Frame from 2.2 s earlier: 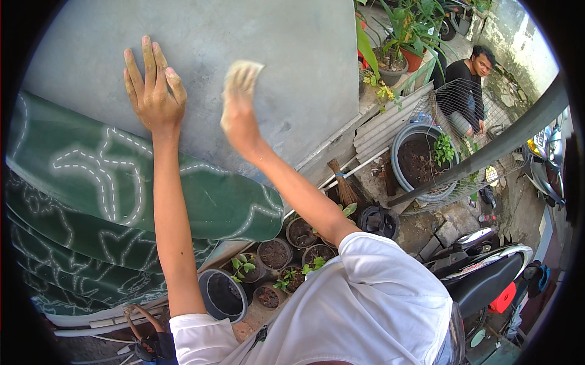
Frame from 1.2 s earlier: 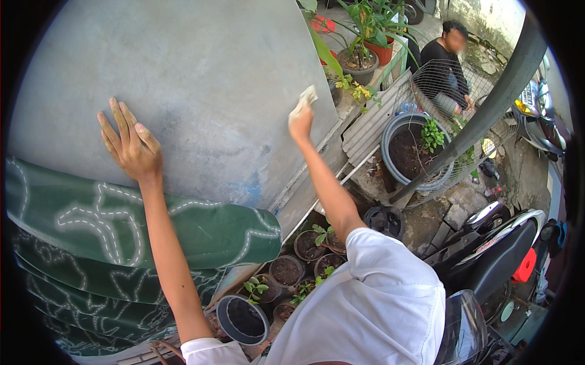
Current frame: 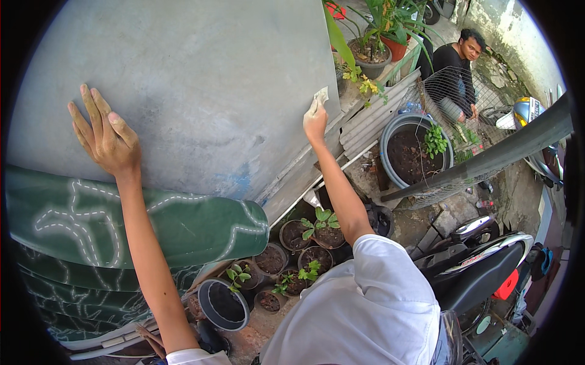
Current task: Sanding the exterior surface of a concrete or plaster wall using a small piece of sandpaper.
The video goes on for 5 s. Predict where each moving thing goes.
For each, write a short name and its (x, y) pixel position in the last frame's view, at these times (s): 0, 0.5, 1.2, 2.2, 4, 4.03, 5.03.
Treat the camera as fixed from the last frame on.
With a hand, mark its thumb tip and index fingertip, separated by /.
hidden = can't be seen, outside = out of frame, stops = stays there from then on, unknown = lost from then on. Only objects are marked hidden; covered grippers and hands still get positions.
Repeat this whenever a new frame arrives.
small folded piece of sandpaper: (321, 97) (327, 101) (338, 99) (333, 108) (335, 119) (335, 119) (334, 114)
right hand: (316, 99)/(319, 93) (325, 102)/(324, 99) (336, 98)/(333, 98) (332, 108)/(329, 110) (329, 116)/(325, 121) (328, 117)/(325, 121) (327, 116)/(332, 109)

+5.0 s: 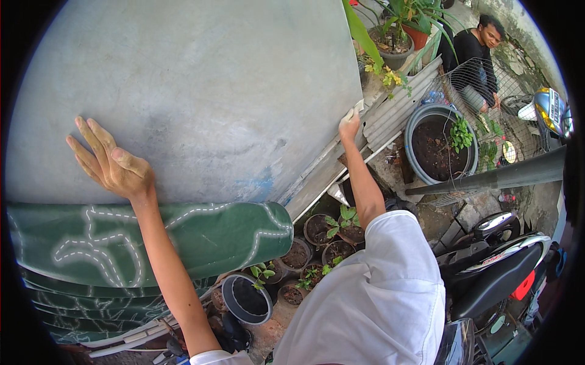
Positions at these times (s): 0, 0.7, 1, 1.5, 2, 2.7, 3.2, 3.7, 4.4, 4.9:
small folded piece of sandpaper: (356, 108) (359, 111) (357, 111) (355, 111) (355, 108) (357, 104) (353, 107) (360, 107) (356, 109) (339, 107)
right hand: (350, 110)/(355, 103) (358, 107)/(355, 108) (353, 109)/(355, 106) (351, 111)/(352, 111) (352, 111)/(356, 105) (352, 108)/(355, 103) (350, 110)/(352, 104) (352, 112)/(353, 107) (345, 114)/(347, 110) (330, 114)/(330, 111)

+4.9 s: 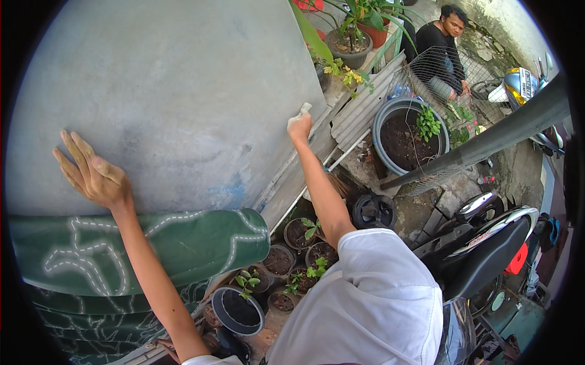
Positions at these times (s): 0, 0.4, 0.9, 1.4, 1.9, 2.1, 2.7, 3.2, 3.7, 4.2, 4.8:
small folded piece of sandpaper: (304, 109) (303, 105) (309, 101) (307, 108) (295, 117) (328, 100) (321, 100) (323, 99) (319, 100) (317, 101) (330, 96)
left hand: (92, 157)/(76, 126) (94, 151)/(80, 122) (96, 150)/(80, 121) (93, 162)/(76, 134) (89, 161)/(72, 134) (93, 151)/(76, 124) (94, 150)/(77, 124) (94, 154)/(76, 128) (118, 150)/(94, 131) (138, 153)/(119, 133) (141, 150)/(123, 128)
right hand: (296, 117)/(296, 115) (294, 114)/(294, 110) (303, 108)/(302, 106) (298, 116)/(298, 113) (294, 124)/(302, 110) (309, 114)/(316, 103) (316, 107)/(324, 94) (317, 105)/(318, 100) (310, 107)/(309, 104) (315, 94)/(314, 96) (323, 94)/(322, 96)

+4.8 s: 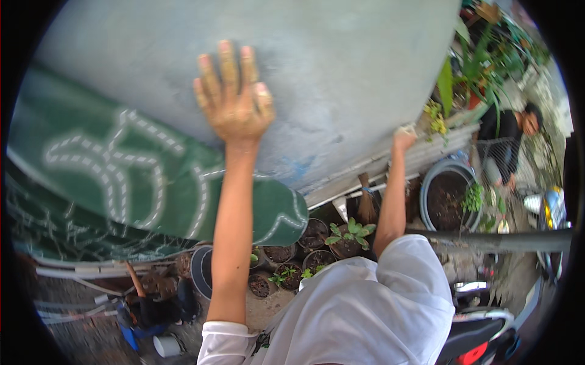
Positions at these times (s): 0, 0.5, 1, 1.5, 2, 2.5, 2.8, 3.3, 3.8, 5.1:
small folded piece of sandpaper: (408, 130) (398, 129) (400, 127) (403, 122) (406, 128) (404, 128) (400, 133) (403, 126) (403, 130) (398, 110)
left hand: (251, 85)/(241, 51) (240, 88)/(226, 52) unknown
right hand: (403, 124)/(400, 125) (397, 130)/(401, 125) (403, 124)/(405, 120) (404, 119)/(405, 116) (406, 125)/(406, 121) (401, 125)/(402, 121) (401, 129)/(402, 126) (404, 124)/(407, 120) (404, 126)/(405, 123) (399, 112)/(405, 105)

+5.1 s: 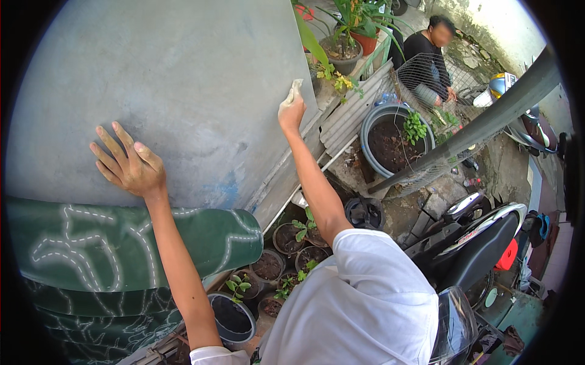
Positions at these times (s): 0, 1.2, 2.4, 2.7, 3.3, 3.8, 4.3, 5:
small folded piece of sandpaper: (294, 89) (300, 68) (298, 76) (296, 65) (299, 46) (299, 47) (276, 33) (268, 38)
left hand: (133, 142)/(116, 117) (138, 138)/(122, 113) (133, 142)/(115, 120) (135, 141)/(119, 117) (134, 134)/(118, 108) (136, 137)/(122, 113) (135, 139)/(119, 115) (135, 151)/(117, 128)
right hand: (295, 90)/(299, 80) (298, 72)/(303, 61) (293, 82)/(298, 70) (289, 75)/(296, 55) (291, 59)/(299, 39) (287, 61)/(295, 42) (269, 49)/(277, 23) (252, 60)/(253, 33)

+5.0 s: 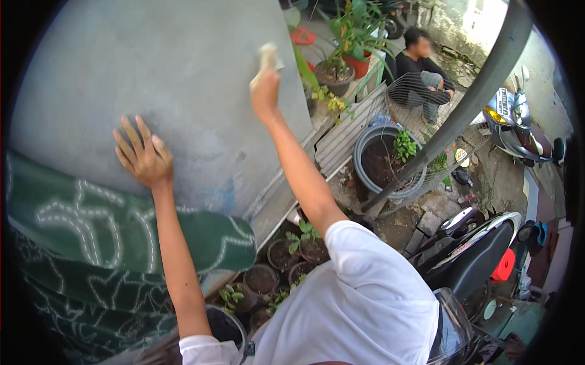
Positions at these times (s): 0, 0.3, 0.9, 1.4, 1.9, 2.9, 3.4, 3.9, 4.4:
small folded piece of sandpaper: (270, 57) (264, 56) (286, 33) (269, 41) (276, 28) (263, 28) (295, 43) (281, 30) (264, 13)
left hand: (150, 143)/(137, 121) (154, 132)/(142, 109) unknown
right hand: (256, 76)/(258, 52) (262, 70)/(272, 44) (277, 50)/(282, 27) (275, 49)/(278, 25) (266, 43)/(267, 18) (273, 38)/(280, 15) (275, 58)/(283, 34) (266, 51)/(272, 27) (259, 26)/(263, 0)

